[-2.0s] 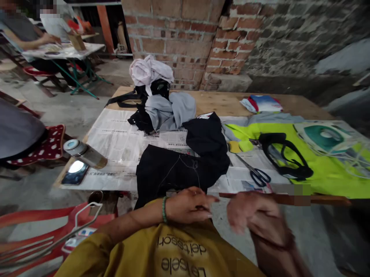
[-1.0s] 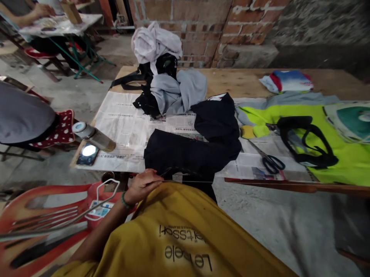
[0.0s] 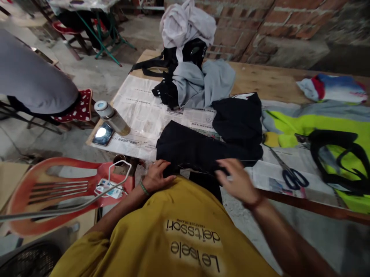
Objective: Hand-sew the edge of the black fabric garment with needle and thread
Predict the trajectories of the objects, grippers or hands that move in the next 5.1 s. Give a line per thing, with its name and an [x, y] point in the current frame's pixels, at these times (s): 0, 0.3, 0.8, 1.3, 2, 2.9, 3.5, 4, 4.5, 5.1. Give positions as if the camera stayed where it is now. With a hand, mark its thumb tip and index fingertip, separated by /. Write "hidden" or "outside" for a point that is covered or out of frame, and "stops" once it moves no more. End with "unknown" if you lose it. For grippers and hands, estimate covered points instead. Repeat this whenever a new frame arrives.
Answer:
sewing needle with thread: hidden [196, 161] [220, 153] [212, 160] [198, 155] [197, 150] [196, 151] [197, 152] [206, 156] [196, 160]
left hand: [175, 176]/[172, 164] [171, 166]/[171, 166] [173, 153]/[179, 152] [174, 157]/[176, 155] [182, 156]/[184, 155] [187, 154]/[187, 155] [185, 161]/[186, 163] [192, 164]/[193, 158] [188, 162]/[193, 162] [190, 164]/[192, 164]

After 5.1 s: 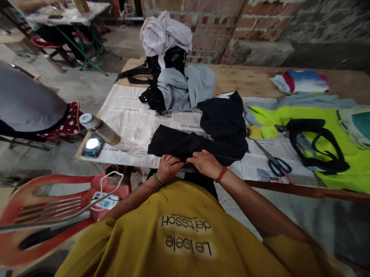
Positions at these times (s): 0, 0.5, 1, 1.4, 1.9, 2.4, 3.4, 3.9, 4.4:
sewing needle with thread: [187, 160] [182, 160] [184, 157] [183, 157] [183, 160] [183, 173] [178, 162] stops
right hand: [192, 162]/[187, 162] [189, 161]/[181, 160] [183, 156]/[185, 159] [183, 155]/[187, 161] [183, 158]/[187, 165] [188, 171]/[188, 175] [180, 164]/[177, 164] [179, 161]/[177, 162] [180, 160]/[182, 150]

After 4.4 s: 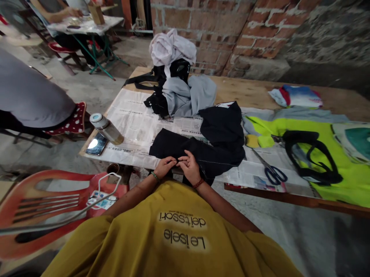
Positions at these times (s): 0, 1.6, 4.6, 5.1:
sewing needle with thread: [177, 162] [172, 161] hidden [196, 160]
right hand: [180, 162]/[182, 153] [172, 159]/[170, 159] unknown

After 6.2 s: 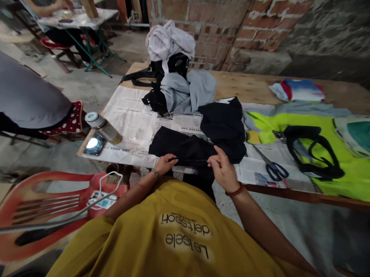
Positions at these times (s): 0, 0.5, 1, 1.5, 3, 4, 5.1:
sewing needle with thread: [205, 161] [185, 167] [183, 166] [181, 165] [180, 158] [179, 158] [216, 125]
right hand: [211, 160]/[208, 150] [186, 168]/[183, 170] [184, 167]/[182, 170] [183, 167]/[181, 170] [195, 155]/[192, 154] [179, 154]/[178, 155] [220, 120]/[214, 120]

